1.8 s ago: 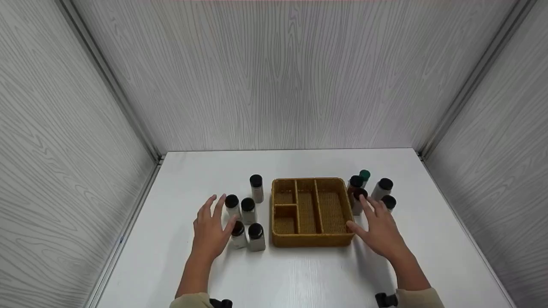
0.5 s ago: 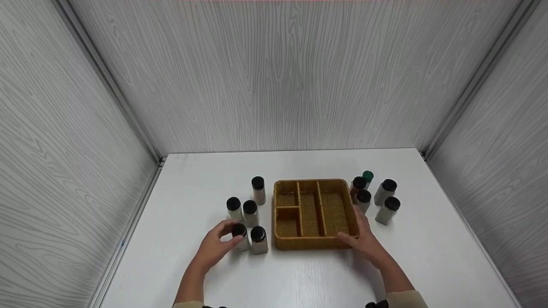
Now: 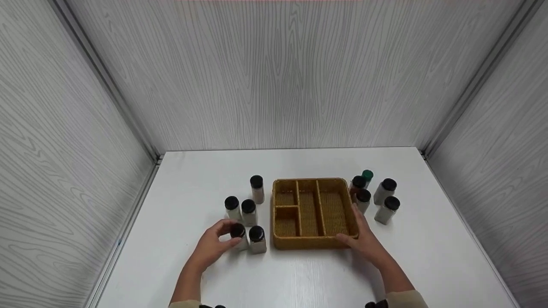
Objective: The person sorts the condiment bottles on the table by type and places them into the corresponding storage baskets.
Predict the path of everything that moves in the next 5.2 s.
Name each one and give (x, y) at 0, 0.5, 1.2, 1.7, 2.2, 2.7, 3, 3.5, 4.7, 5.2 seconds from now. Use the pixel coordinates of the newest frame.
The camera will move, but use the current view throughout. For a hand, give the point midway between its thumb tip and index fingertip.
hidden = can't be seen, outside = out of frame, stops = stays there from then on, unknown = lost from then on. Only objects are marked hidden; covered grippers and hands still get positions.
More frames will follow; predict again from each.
black-capped white spice bottle: (240, 237) (240, 237) (236, 236) (235, 229) (239, 219) (249, 210) (264, 208) (283, 209) (313, 221) (316, 224)
left hand: (237, 226) (238, 226) (233, 223) (233, 217) (237, 207) (247, 199) (262, 197) (283, 198) (312, 211) (315, 214)

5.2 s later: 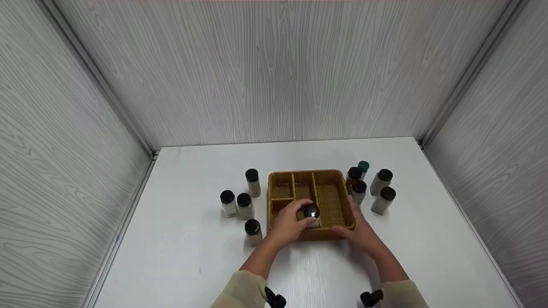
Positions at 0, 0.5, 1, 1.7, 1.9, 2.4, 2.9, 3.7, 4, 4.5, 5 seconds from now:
left hand: (311, 206) (312, 209) (312, 212) (311, 215) (310, 216) (311, 215) (311, 213) (280, 206) (268, 209) (253, 216) (251, 222)

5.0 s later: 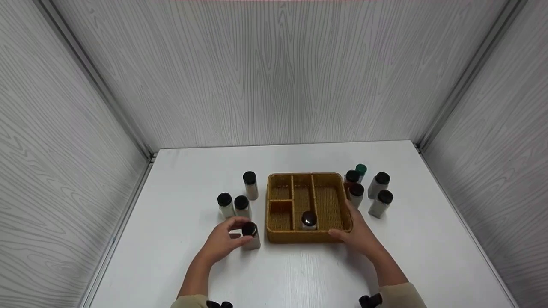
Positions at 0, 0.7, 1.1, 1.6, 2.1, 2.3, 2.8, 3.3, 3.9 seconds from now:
black-capped beige spice bottle: (251, 235) (251, 235) (252, 237) (253, 231) (256, 225) (257, 223) (261, 215) (275, 210) (293, 201)
left hand: (248, 224) (248, 226) (249, 227) (251, 221) (253, 214) (255, 211) (260, 203) (275, 198) (292, 190)

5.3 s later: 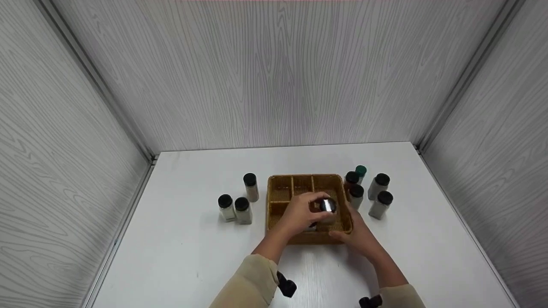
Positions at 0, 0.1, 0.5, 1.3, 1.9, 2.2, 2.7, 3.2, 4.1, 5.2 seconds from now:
left hand: (329, 203) (329, 203) (328, 210) (327, 218) (325, 215) (321, 213) (301, 199) (253, 184) (225, 190) (224, 198)

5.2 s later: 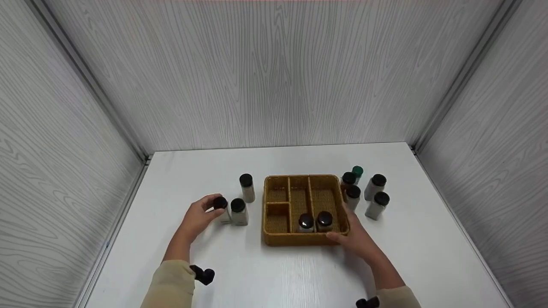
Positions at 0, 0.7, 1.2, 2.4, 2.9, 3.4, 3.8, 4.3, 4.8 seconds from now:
black-capped white spice bottle: (223, 210) (221, 212) (219, 211) (229, 193) (246, 190) (264, 192) (277, 193) (290, 194) (302, 199)
left hand: (220, 199) (218, 201) (216, 199) (226, 180) (243, 178) (262, 178) (275, 180) (289, 182) (301, 189)

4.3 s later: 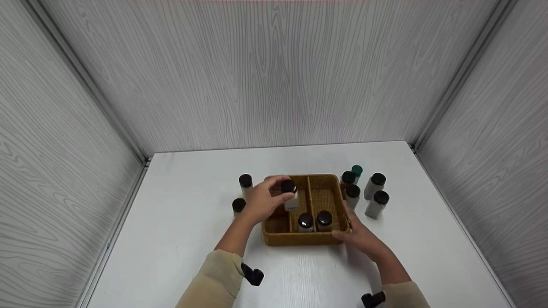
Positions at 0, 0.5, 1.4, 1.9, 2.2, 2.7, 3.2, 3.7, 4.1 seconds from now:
black-capped white spice bottle: (289, 194) (301, 199) (304, 205) stops
left hand: (288, 182) (300, 189) (305, 199) (305, 201) (304, 201) (304, 201) (304, 200) (297, 193) (277, 185)

